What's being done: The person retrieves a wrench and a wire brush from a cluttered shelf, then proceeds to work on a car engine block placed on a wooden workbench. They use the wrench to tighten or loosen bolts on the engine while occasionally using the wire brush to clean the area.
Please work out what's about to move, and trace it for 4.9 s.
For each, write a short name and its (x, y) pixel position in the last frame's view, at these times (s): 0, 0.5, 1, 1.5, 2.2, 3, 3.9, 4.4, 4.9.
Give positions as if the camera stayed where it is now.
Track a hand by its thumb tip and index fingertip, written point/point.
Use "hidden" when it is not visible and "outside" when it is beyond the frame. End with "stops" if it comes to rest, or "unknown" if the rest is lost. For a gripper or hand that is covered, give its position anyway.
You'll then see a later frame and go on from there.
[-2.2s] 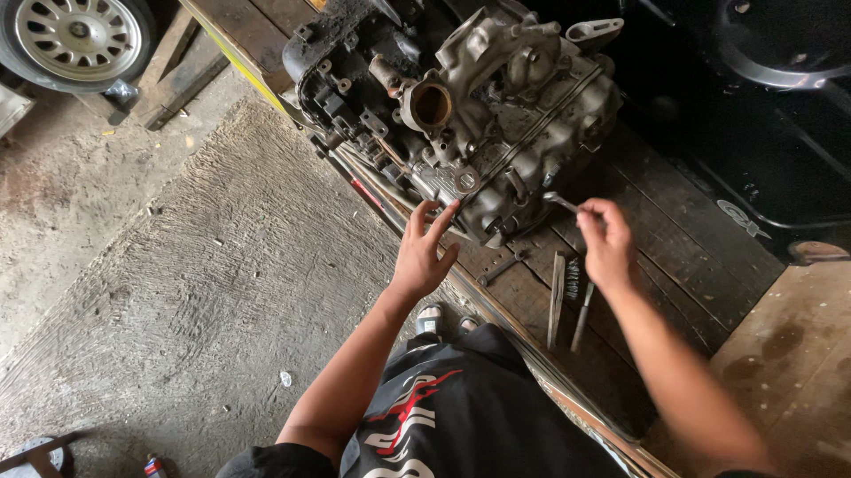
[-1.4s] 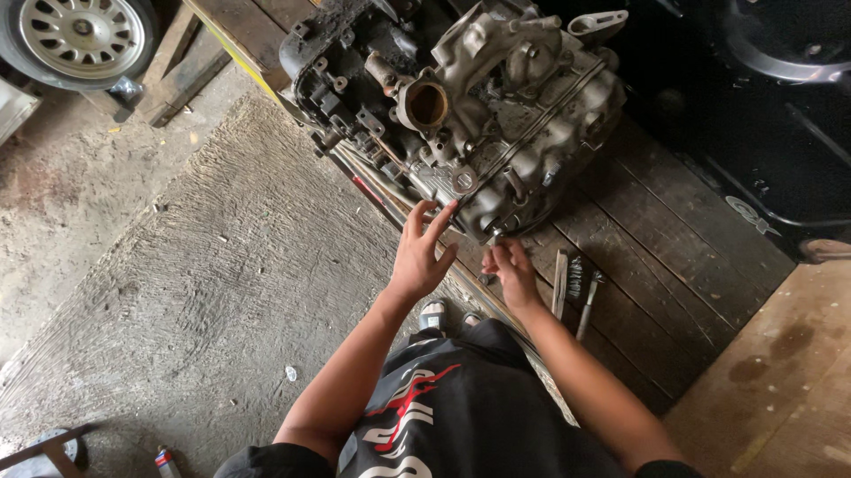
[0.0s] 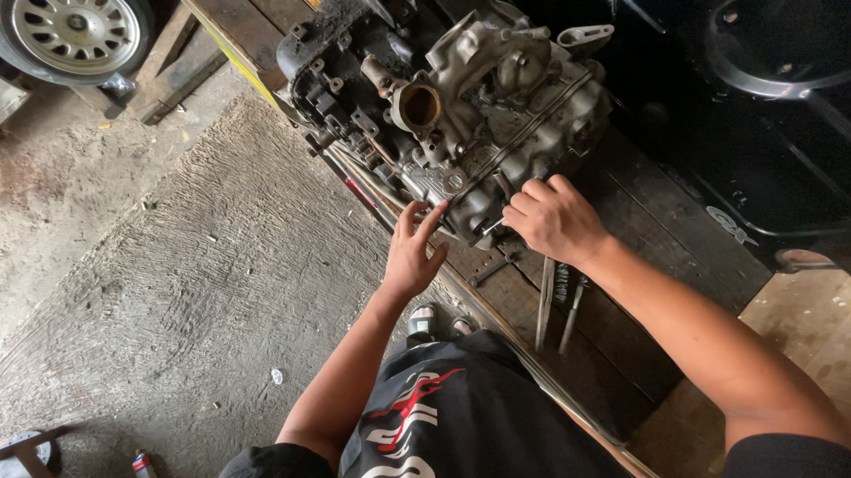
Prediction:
silver metal wrench: (507, 220) (542, 220) (504, 253) (529, 249) (499, 250) (491, 243) (506, 224) (499, 248) (485, 244)
right hand: (506, 213)/(516, 216) (547, 227)/(544, 226) (505, 256)/(500, 251) (564, 253)/(536, 248) (496, 257)/(496, 254) (489, 248)/(488, 244) (505, 220)/(514, 215) (501, 255)/(497, 245) (487, 247)/(483, 239)

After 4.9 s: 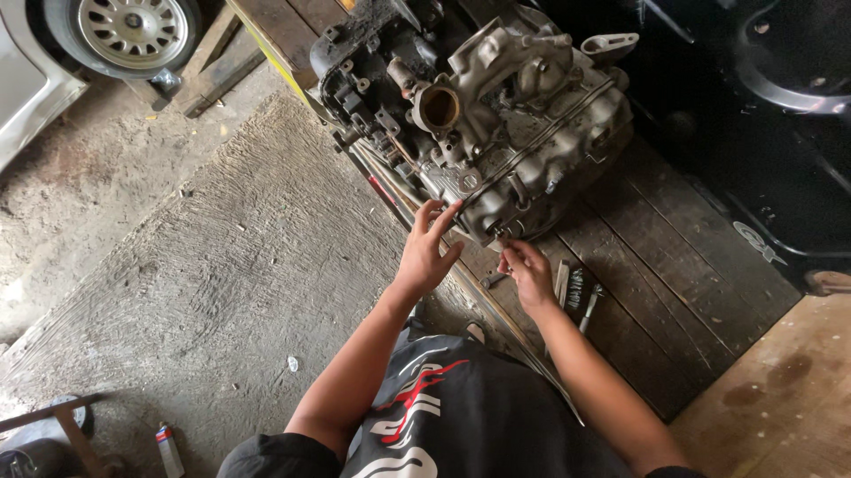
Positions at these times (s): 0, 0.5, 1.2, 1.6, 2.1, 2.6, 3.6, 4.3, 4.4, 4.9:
silver metal wrench: (505, 250) (519, 243) (544, 216) (513, 257) (491, 255) (492, 247) (494, 252) (504, 225) (512, 225) (509, 257)
left hand: (461, 248)/(460, 201) (460, 250)/(458, 204) (454, 240)/(455, 203) (444, 236)/(448, 204) (440, 231)/(443, 194) (443, 233)/(444, 193) (441, 237)/(446, 199) (439, 234)/(444, 196) (440, 235)/(443, 196) (448, 243)/(435, 196)
right hand: (507, 252)/(503, 244) (519, 241)/(517, 235) (553, 222)/(562, 214) (522, 261)/(514, 263) (496, 249)/(489, 251) (492, 251)/(485, 253) (497, 250)/(493, 247) (512, 227)/(521, 219) (516, 226)/(524, 220) (510, 262)/(504, 257)

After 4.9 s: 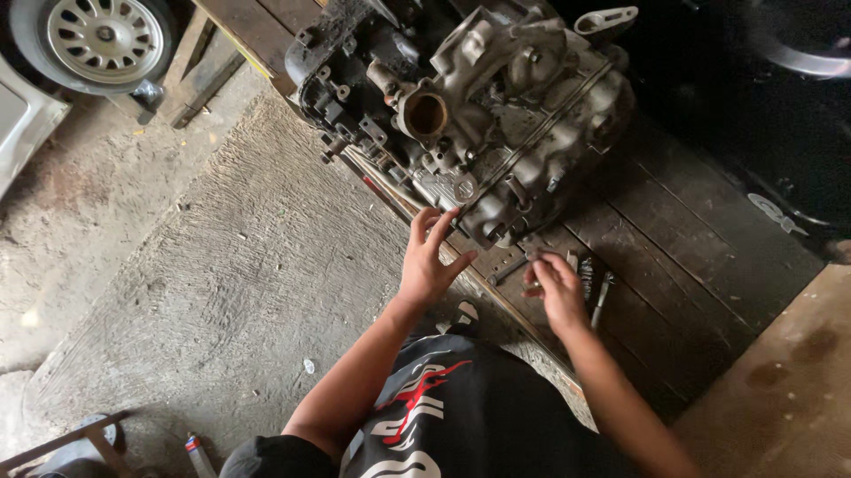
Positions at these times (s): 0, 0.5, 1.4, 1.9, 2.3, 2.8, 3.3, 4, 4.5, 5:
silver metal wrench: (536, 260) (512, 253) (511, 250) (512, 249) (526, 226) (549, 219) (516, 252) (493, 256) (524, 232) (546, 221)
right hand: (538, 266)/(531, 261) (513, 257)/(506, 253) (514, 258)/(509, 251) (513, 252)/(507, 247) (531, 224)/(536, 217) (561, 217)/(562, 213) (518, 258)/(513, 257) (500, 259)/(492, 262) (526, 231)/(531, 225) (564, 230)/(559, 222)

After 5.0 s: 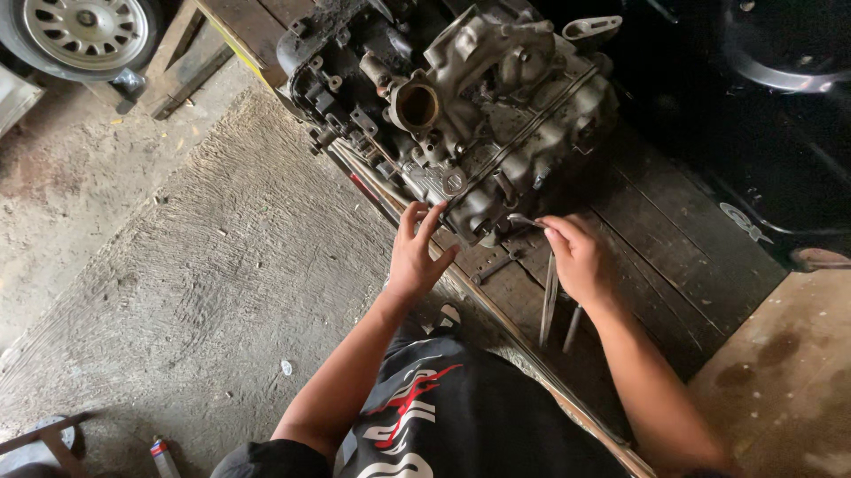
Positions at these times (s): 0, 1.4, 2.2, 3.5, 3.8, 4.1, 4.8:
silver metal wrench: (533, 223) (482, 260) (507, 241) (482, 261) (476, 255) (480, 251) (509, 232)
right hand: (550, 233)/(545, 225) (489, 265)/(480, 263) (506, 242)/(500, 239) (490, 259)/(481, 258) (480, 256)/(471, 259) (482, 250)/(474, 255) (514, 230)/(516, 226)

